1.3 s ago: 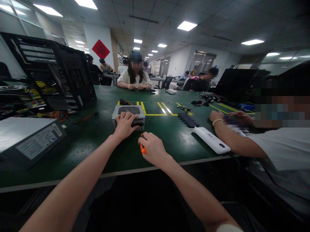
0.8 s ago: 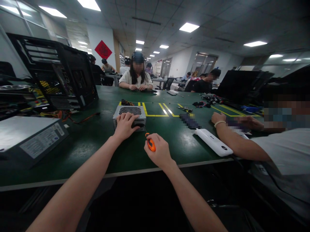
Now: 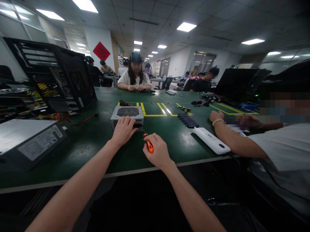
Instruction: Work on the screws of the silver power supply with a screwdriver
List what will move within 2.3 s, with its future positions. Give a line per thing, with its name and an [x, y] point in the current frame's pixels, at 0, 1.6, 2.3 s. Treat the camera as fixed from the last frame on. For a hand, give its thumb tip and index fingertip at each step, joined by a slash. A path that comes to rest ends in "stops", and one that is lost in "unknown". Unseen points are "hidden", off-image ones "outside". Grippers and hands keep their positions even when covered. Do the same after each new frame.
orange and black screwdriver: [149, 144] [157, 136] [142, 110]
left hand: [137, 128]/[135, 123] [143, 125]/[144, 127] [137, 128]/[138, 127]
right hand: [146, 144]/[144, 141] [152, 135]/[149, 134] [138, 105]/[139, 104]

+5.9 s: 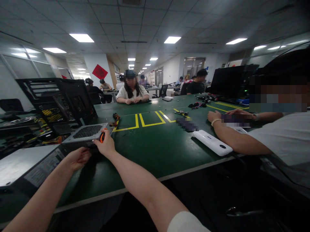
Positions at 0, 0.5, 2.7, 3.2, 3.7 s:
orange and black screwdriver: [103, 136] [117, 129] hidden [42, 158] hidden
silver power supply with mesh fan grille on top: [87, 138] [73, 140] stops
silver power supply with plain top: [30, 170] [30, 170] hidden outside hidden
left hand: [87, 150]/[82, 149] [120, 145]/[119, 143] unknown
right hand: [92, 141]/[101, 131] [116, 134]/[115, 128] unknown

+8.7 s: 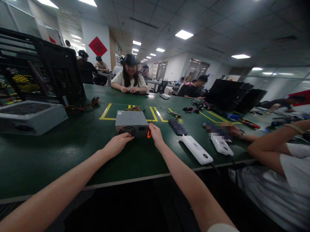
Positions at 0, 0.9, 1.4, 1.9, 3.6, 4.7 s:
orange and black screwdriver: [149, 132] [150, 130] [150, 131] [150, 130] [149, 133] [153, 151]
silver power supply with plain top: [132, 124] [127, 129] [125, 128] stops
left hand: [128, 140]/[135, 138] [116, 127]/[117, 123] [73, 120]/[69, 116] unknown
right hand: [149, 125]/[146, 126] [149, 128]/[149, 124] [149, 127]/[149, 124] [148, 127]/[149, 123] [147, 129]/[148, 127] [151, 150]/[152, 143]

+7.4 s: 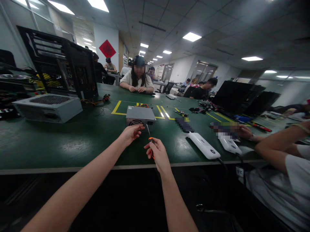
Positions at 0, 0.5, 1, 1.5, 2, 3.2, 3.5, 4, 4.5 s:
orange and black screwdriver: [151, 141] [150, 141] [151, 143] [149, 145] [148, 145] [145, 143] [144, 141] [146, 134] [144, 130]
left hand: [141, 127]/[143, 125] [140, 126]/[142, 125] [138, 125]/[141, 125] [138, 120]/[141, 118] [139, 123]/[140, 115] [148, 131]/[147, 137] [147, 131]/[144, 135] [139, 133]/[140, 133] unknown
right hand: [150, 142]/[150, 140] [148, 140]/[150, 139] [147, 141]/[150, 140] [145, 141]/[148, 142] [145, 140]/[147, 141] [144, 137]/[143, 137] [141, 143]/[147, 135] [145, 146]/[140, 141] [138, 144]/[136, 136]

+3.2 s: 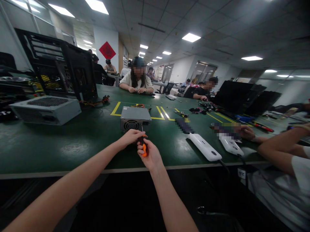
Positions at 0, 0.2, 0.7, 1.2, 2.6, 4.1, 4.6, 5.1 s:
orange and black screwdriver: [144, 145] [143, 143] [145, 136] [143, 131] [141, 142] [140, 142] hidden hidden
left hand: [147, 133]/[147, 139] [146, 132]/[143, 137] [138, 134]/[139, 135] unknown
right hand: [143, 138]/[142, 138] [140, 145]/[147, 137] [144, 148]/[138, 143] [136, 146]/[134, 137] [137, 159]/[136, 147] [138, 157]/[137, 153] unknown

